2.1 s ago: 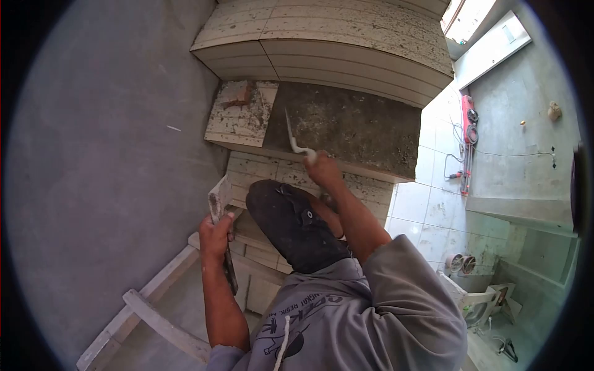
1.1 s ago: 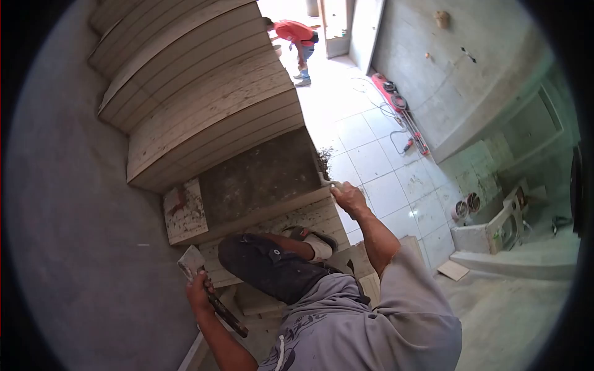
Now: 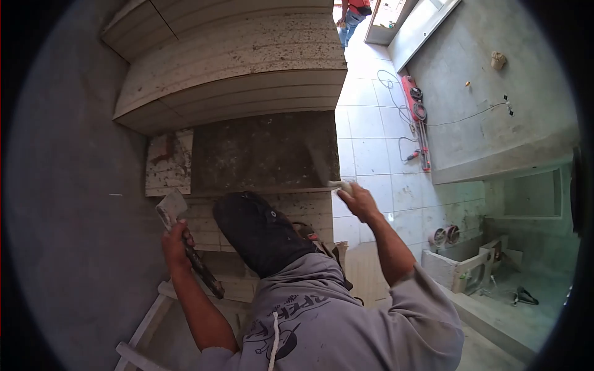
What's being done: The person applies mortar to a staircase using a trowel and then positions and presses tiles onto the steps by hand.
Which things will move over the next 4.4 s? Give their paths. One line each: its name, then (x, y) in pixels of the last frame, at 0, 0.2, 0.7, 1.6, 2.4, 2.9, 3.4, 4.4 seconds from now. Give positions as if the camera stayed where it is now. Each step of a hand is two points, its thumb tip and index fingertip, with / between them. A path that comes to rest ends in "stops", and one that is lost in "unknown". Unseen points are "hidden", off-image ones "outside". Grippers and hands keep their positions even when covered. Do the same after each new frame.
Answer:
steel trowel with pale handle: (327, 176) (352, 170) (341, 156) (359, 142) (324, 139) (271, 170) (221, 184) (242, 190)
hatchet with dark handle: (180, 232) (189, 222) (184, 214) (183, 234) (186, 243) (185, 262) (191, 281) (192, 275)
left hand: (182, 221)/(181, 223) (193, 212)/(191, 214) (188, 206)/(187, 211) (191, 229)/(192, 233) (195, 237)/(195, 243) (194, 258)/(196, 266) (197, 275)/(200, 279) (199, 268)/(202, 273)
right hand: (338, 192)/(349, 193) (366, 187)/(378, 190) (354, 171)/(362, 175) (370, 157)/(383, 162) (344, 150)/(355, 147) (293, 177)/(303, 177) (232, 171)/(235, 159) (262, 203)/(271, 196)

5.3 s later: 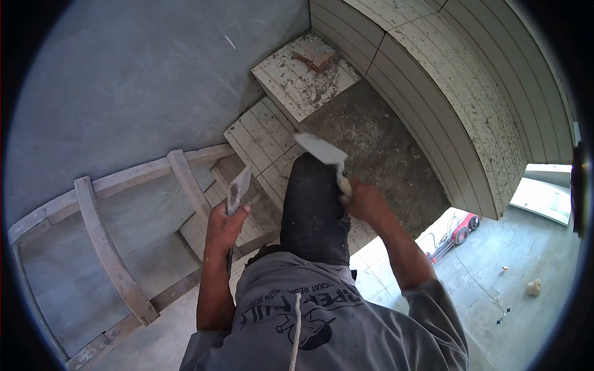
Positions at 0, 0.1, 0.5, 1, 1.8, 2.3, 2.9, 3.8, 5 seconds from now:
steel trowel with pale handle: (334, 158) (332, 149) (342, 156) (340, 154) (334, 147) (332, 146) (330, 149) (333, 145) (329, 140)
hatchet with dark handle: (232, 205) (233, 201) (238, 196) (237, 193) (246, 193) (250, 196) (251, 199) (234, 211) (230, 211)
left hand: (246, 208)/(243, 212) (247, 204)/(245, 208) (253, 200)/(249, 205) (250, 198)/(247, 202) (257, 205)/(251, 208) (262, 205)/(256, 205) (262, 209)/(255, 205) (245, 218)/(240, 219) (240, 217)/(237, 220)
right hand: (341, 198)/(353, 184) (341, 192)/(351, 177) (353, 204)/(362, 188) (350, 200)/(358, 186) (347, 195)/(353, 180) (343, 195)/(351, 178) (342, 196)/(348, 180) (332, 185)/(348, 175) (324, 183)/(342, 176)

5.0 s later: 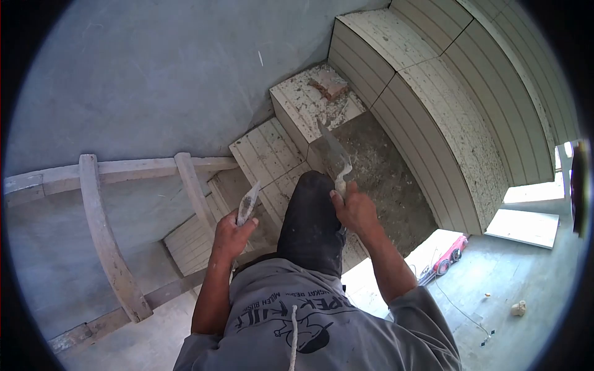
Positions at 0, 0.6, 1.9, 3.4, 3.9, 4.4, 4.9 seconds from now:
steel trowel with pale handle: (342, 159) (337, 166) (332, 174) (329, 170) (337, 160) (337, 166) (335, 167)
right hand: (334, 195)/(349, 191) (330, 199)/(345, 195) (325, 200)/(340, 197) (322, 195)/(335, 189) (325, 192)/(337, 187) (332, 203)/(344, 196) (330, 197)/(343, 193)

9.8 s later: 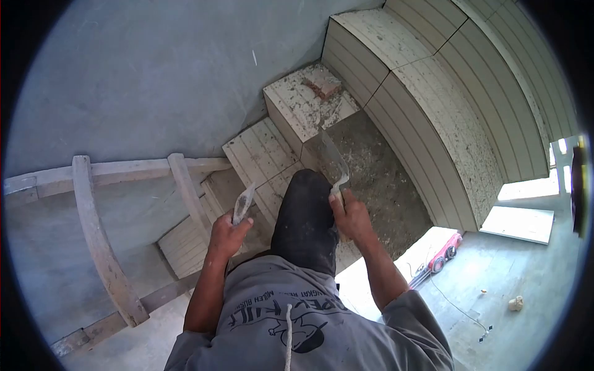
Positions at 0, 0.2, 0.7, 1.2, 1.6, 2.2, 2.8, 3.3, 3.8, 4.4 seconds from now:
steel trowel with pale handle: (341, 169) (336, 177) (340, 171) (340, 181) (342, 178) (343, 174) (341, 175) (339, 180) (335, 178) (330, 179)
hatchet with dark handle: (239, 212) (241, 214) (239, 214) (240, 213) (241, 212) (238, 213) (238, 215) (242, 215) (234, 218) (225, 222)
left hand: (250, 218)/(244, 223) (250, 219)/(244, 224) (250, 222)/(245, 226) (249, 219)/(243, 222) (252, 219)/(246, 222) (250, 225)/(246, 228) (248, 228)/(245, 229) (251, 222)/(246, 224) (243, 228)/(241, 228) (233, 227)/(231, 228)
right hand: (331, 198)/(340, 200) (332, 200)/(339, 201) (331, 200)/(341, 200) (335, 200)/(344, 199) (335, 208)/(342, 208) (334, 204)/(342, 206) (336, 200)/(341, 202) (336, 211)/(347, 206) (327, 209)/(339, 208) (324, 201)/(336, 201)

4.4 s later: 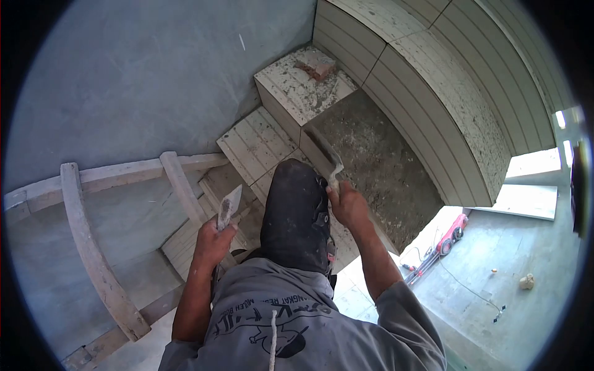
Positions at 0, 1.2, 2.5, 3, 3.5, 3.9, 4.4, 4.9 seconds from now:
steel trowel with pale handle: (334, 161) (337, 159) (334, 152) (333, 152) (332, 149) (331, 152) stops
left hand: (232, 223)/(231, 224) (234, 230)/(233, 233) (234, 235)/(232, 239) (234, 239)/(233, 242) (234, 235)/(232, 237) stops

